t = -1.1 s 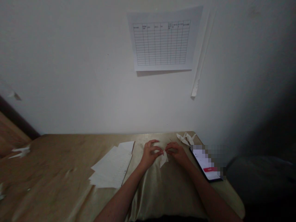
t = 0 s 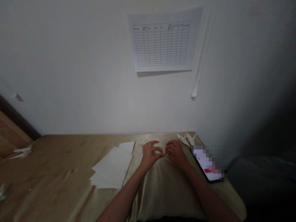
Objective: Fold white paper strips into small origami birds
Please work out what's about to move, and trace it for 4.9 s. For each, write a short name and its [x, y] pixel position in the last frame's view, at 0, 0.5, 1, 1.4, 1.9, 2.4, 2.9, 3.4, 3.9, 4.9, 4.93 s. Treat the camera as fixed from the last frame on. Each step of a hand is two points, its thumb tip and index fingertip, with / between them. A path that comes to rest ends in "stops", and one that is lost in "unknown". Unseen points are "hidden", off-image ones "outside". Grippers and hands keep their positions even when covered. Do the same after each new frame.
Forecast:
left hand: [163, 155]/[162, 153] [162, 151]/[161, 151] [160, 149]/[161, 148] [161, 151]/[161, 148] [161, 151]/[161, 150] stops

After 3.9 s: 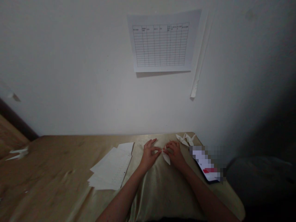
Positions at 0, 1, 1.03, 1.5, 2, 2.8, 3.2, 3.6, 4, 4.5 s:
small white origami bird: [166, 157] [167, 158] [167, 158] [163, 151] [164, 149] [164, 154] stops
right hand: [164, 150]/[164, 151] [165, 150]/[164, 151] [165, 150]/[164, 151] [166, 148]/[169, 145] [167, 148]/[167, 151] [168, 151]/[167, 154] stops

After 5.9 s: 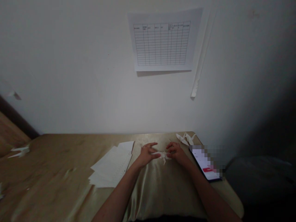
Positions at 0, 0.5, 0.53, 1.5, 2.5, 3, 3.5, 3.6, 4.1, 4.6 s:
right hand: [166, 156]/[168, 155] [166, 155]/[168, 155] [166, 154]/[168, 154] [164, 155]/[165, 154] [166, 157]/[168, 156] [166, 157]/[168, 156] [166, 157]/[169, 157] [166, 156]/[169, 156] [169, 151]/[169, 152] [171, 151]/[169, 150]

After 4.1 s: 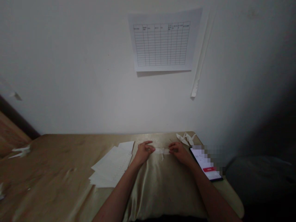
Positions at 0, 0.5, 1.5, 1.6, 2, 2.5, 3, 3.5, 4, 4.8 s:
small white origami bird: [162, 152] [161, 150] [173, 140] [173, 140] [176, 139] stops
white lined paper sheet: [111, 163] [111, 163] [111, 163] [111, 163] [111, 163] [111, 163] [111, 163] [111, 163] [110, 163] [119, 156]
left hand: [154, 149]/[155, 151] [151, 147]/[152, 149] [150, 147]/[151, 146] [151, 147]/[151, 146] [152, 148]/[152, 148] [155, 155]/[155, 146] [155, 155]/[155, 146] [151, 152]/[150, 144] [127, 157]/[122, 153] [130, 152]/[132, 153]
right hand: [170, 151]/[169, 152] [171, 151]/[170, 150] [177, 144]/[176, 143] [177, 144]/[176, 144] [179, 144]/[178, 145] [180, 145]/[178, 146] [168, 151]/[166, 141] [164, 156]/[163, 147] stops

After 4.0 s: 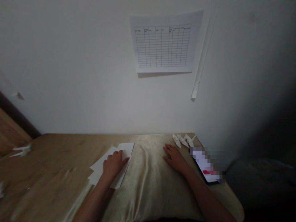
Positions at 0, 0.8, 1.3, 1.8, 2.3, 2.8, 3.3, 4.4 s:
white lined paper sheet: [110, 163] [118, 157] [149, 152] [157, 155] [159, 156] [159, 156] [160, 156] [159, 154]
left hand: [127, 158]/[122, 154] [130, 152]/[132, 154] [158, 157]/[160, 155] [161, 161]/[161, 154] [160, 157]/[160, 150] [159, 158]/[155, 148] [157, 159]/[154, 148] [153, 163]/[156, 158]
right hand: [164, 157]/[163, 148] [165, 157]/[163, 148] [169, 151]/[164, 145] [167, 156]/[163, 150] [164, 156]/[159, 149] [166, 157]/[165, 147] [166, 156]/[169, 146] [167, 168]/[164, 157]

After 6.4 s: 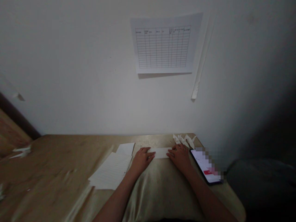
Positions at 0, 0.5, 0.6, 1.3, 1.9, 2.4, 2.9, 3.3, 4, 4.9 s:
left hand: [153, 156]/[155, 153] [154, 156]/[155, 153] [153, 156]/[155, 153] [153, 156]/[154, 153] [154, 157]/[157, 153] [157, 157]/[158, 152] [159, 158]/[158, 151] [153, 159]/[156, 152] [150, 159]/[155, 154] [159, 159]/[155, 153]
right hand: [168, 154]/[168, 153] [168, 153]/[167, 152] [168, 153]/[167, 152] [169, 152]/[168, 151] [169, 152]/[168, 151] [168, 153]/[168, 151] [163, 155]/[169, 150] [168, 157]/[169, 150] [176, 157]/[169, 150] [165, 158]/[169, 151]

